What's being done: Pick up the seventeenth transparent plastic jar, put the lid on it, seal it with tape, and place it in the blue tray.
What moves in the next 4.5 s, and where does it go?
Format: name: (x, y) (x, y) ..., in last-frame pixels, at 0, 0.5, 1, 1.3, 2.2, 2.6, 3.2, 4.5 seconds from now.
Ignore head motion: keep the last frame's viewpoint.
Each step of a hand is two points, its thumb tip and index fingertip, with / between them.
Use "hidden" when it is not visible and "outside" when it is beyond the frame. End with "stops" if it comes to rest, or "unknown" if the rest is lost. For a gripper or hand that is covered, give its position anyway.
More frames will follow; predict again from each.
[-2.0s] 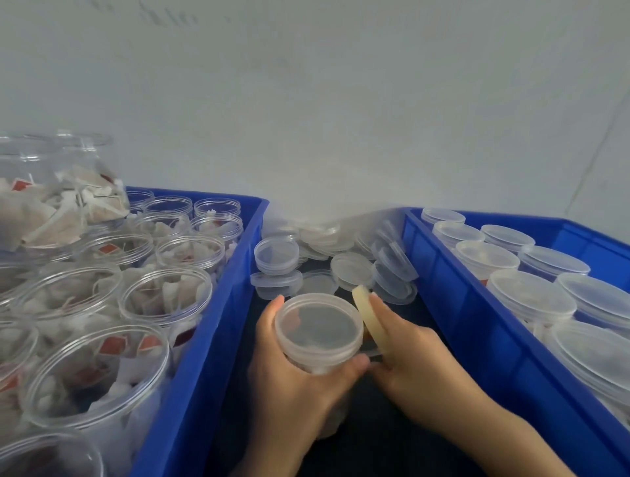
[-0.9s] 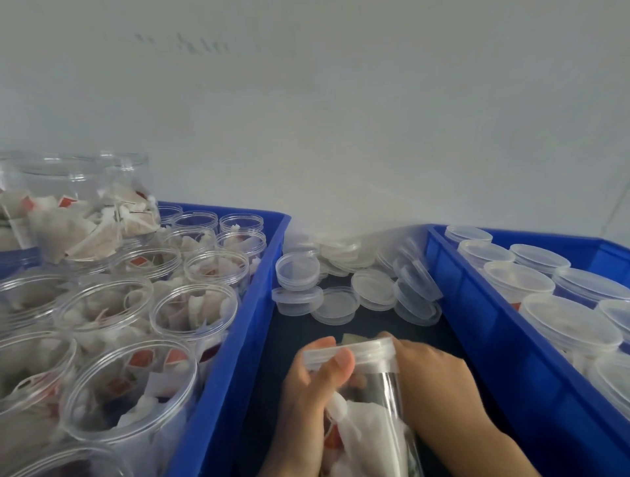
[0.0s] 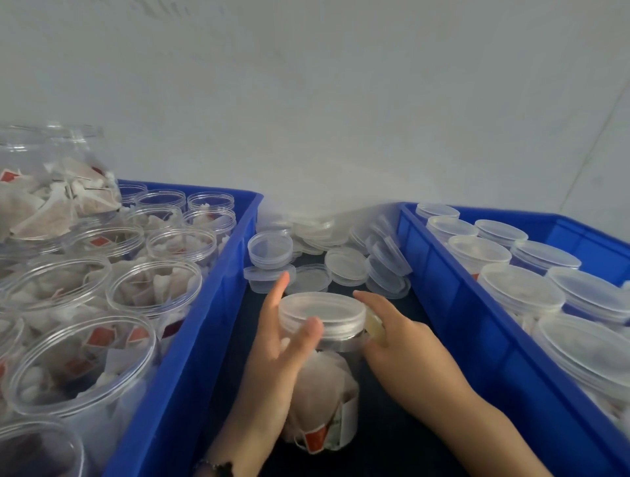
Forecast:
lidded clear jar of tea bags: (322, 374) (305, 370) (303, 364) (284, 361) (302, 380) (326, 406) (313, 390) (314, 385)
roll of clear yellowish tape: (373, 323) (443, 302) (406, 336) (404, 348) (396, 319) (403, 362) (384, 334) (376, 325)
left hand: (337, 328)/(301, 268) (346, 354)/(282, 294) (307, 343)/(276, 293) (321, 329)/(255, 277) (320, 322)/(284, 296) (316, 339)/(309, 305) (346, 346)/(301, 299) (352, 358)/(297, 317)
right hand: (361, 328)/(346, 282) (387, 350)/(387, 257) (356, 389)/(354, 277) (400, 376)/(365, 319) (363, 314)/(360, 311) (352, 330)/(334, 311) (346, 354)/(335, 291) (356, 317)/(361, 300)

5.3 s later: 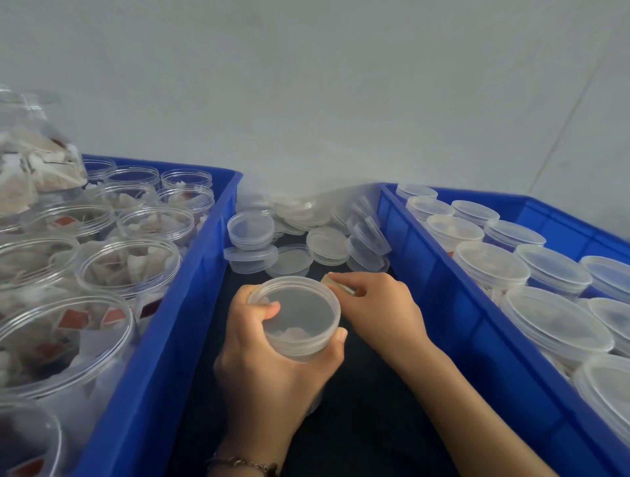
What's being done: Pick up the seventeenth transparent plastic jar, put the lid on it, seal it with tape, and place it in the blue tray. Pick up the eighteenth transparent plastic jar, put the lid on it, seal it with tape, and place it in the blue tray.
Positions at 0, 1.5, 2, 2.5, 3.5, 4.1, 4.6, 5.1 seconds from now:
lidded clear jar of tea bags: (293, 339) (316, 352) (545, 254) outside hidden hidden hidden hidden
roll of clear yellowish tape: (340, 288) (352, 310) stops
left hand: (348, 333)/(278, 296) (378, 351)/(301, 304) unknown

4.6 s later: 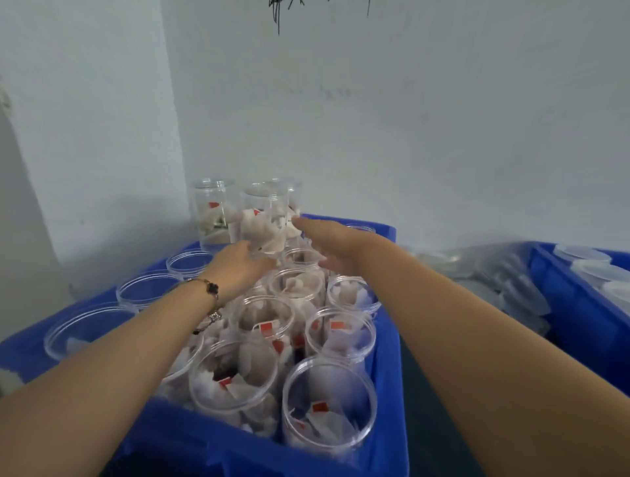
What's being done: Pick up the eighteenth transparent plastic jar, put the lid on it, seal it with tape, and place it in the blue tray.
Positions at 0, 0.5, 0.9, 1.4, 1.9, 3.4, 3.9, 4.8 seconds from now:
clear jar of tea bags: (266, 218) (266, 218) (271, 221) (388, 219) (467, 340) (476, 346) (467, 349) (477, 348)
translucent plastic lid: (518, 310) (518, 310) (518, 310) (518, 310) (518, 310) (483, 314) (471, 314) (477, 316)
left hand: (278, 260)/(267, 260) (266, 238)/(261, 237) (271, 222)/(268, 233) (411, 234)/(385, 245) (505, 351)/(436, 325) (526, 375)/(446, 318) (519, 380)/(456, 323) (522, 377)/(453, 321)
right hand: (289, 220)/(298, 227) (255, 234)/(274, 216) (267, 232)/(283, 216) (394, 247)/(421, 213) (516, 355)/(496, 344) (473, 294)/(459, 286) (441, 319)/(425, 296) (448, 337)/(439, 302)

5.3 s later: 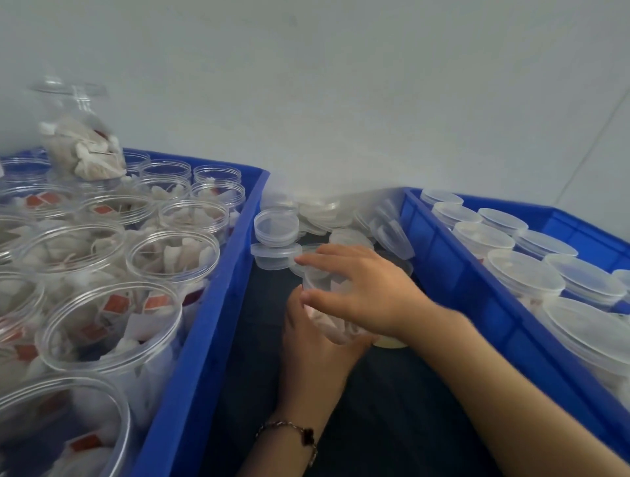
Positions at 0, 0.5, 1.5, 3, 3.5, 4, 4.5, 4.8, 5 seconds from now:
roll of clear yellowish tape: (388, 336) (383, 309) (455, 329) (412, 332) (413, 328) (421, 344) (436, 304) (432, 284) (431, 282)
clear jar of tea bags: (335, 310) (326, 302) (321, 297) stops
translucent plastic lid: (333, 277) (327, 271) (317, 267) stops
left hand: (373, 337)/(317, 282) (366, 325)/(292, 272) (411, 332)/(397, 295) (380, 320)/(378, 331) (395, 323)/(376, 322) (367, 303)/(358, 305) (314, 294)/(320, 302) (282, 291)/(281, 293) (287, 288)/(286, 294)
right hand: (298, 288)/(290, 247) (365, 319)/(378, 285) (487, 298)/(457, 342) (417, 298)/(421, 347) (416, 307)/(419, 345) (399, 397)/(406, 382) (424, 317)/(423, 323) (383, 301)/(412, 306) (380, 294)/(413, 301)

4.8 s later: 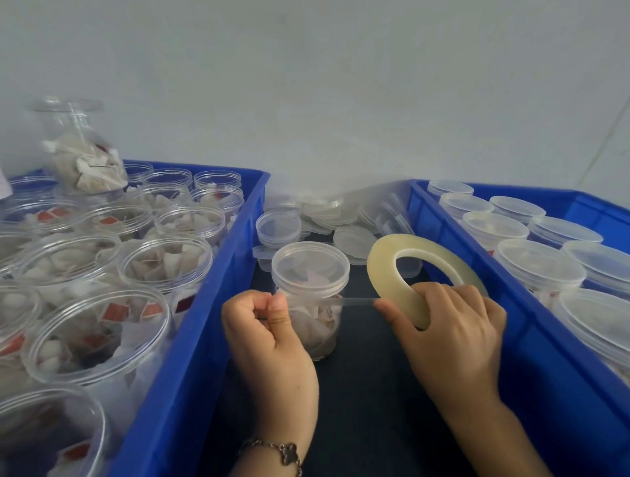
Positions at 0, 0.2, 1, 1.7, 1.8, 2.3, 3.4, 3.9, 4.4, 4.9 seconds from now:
roll of clear yellowish tape: (425, 280) (427, 278) (408, 284) (408, 283) (400, 276) (390, 276) hidden (380, 300) (379, 273) (382, 283)
clear jar of tea bags: (311, 303) (311, 303) (314, 299) (324, 320) (323, 323) (339, 330) (339, 326) (319, 324) (329, 337) (353, 339)
translucent plastic lid: (310, 267) (310, 267) (315, 264) (323, 266) (319, 266) (335, 265) (339, 281) (316, 270) (324, 273) (346, 261)
left hand: (274, 294)/(272, 296) (279, 291)/(277, 297) (297, 284)/(265, 260) (362, 312)/(296, 295) (361, 308)/(299, 297) (365, 317)/(327, 305) (388, 343)/(319, 274) (350, 310)/(292, 270) (331, 313)/(306, 292) (331, 315)/(353, 292)
right hand: (379, 299)/(414, 304) (377, 292)/(416, 298) (391, 291)/(412, 298) (398, 287)/(409, 290) (389, 277)/(409, 289) (367, 271)/(401, 285) (384, 287)/(390, 290) (351, 323)/(361, 276) (393, 276)/(393, 273) (398, 260)/(374, 276)

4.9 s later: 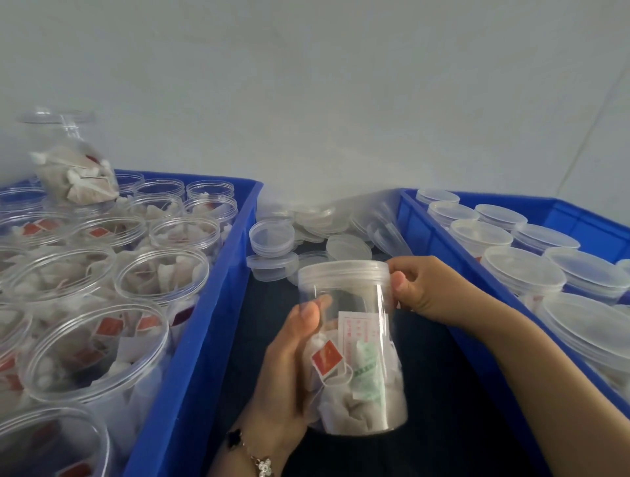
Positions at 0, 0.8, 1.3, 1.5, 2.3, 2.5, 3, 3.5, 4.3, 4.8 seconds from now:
roll of clear yellowish tape: (379, 293) (373, 300) (381, 266) (371, 272) (366, 286) (365, 290) (362, 300) (372, 295) (386, 285) (381, 285)
clear jar of tea bags: (352, 349) (330, 345) (313, 339) (326, 342) (345, 350) (335, 343) (318, 348) (304, 353) (310, 345) (310, 339)
translucent plastic lid: (344, 272) (314, 288) (302, 276) (315, 272) (343, 272) (341, 285) (317, 296) (297, 295) (307, 310) (311, 312)
left hand: (334, 327)/(350, 302) (367, 343)/(306, 269) (335, 319)/(309, 281) (339, 332)/(329, 286) (318, 287)/(325, 290) (315, 285)/(319, 272) (379, 328)/(293, 265) (347, 311)/(282, 275) (353, 327)/(293, 291) (361, 326)/(299, 293)
right hand: (395, 272)/(370, 286) (323, 302)/(323, 253) (381, 262)/(365, 247) (371, 265)/(351, 251) (365, 278)/(361, 262) (372, 287)/(371, 276) (355, 322)/(339, 275) (356, 297)/(333, 266) (346, 304)/(334, 258) (344, 291)/(342, 254)

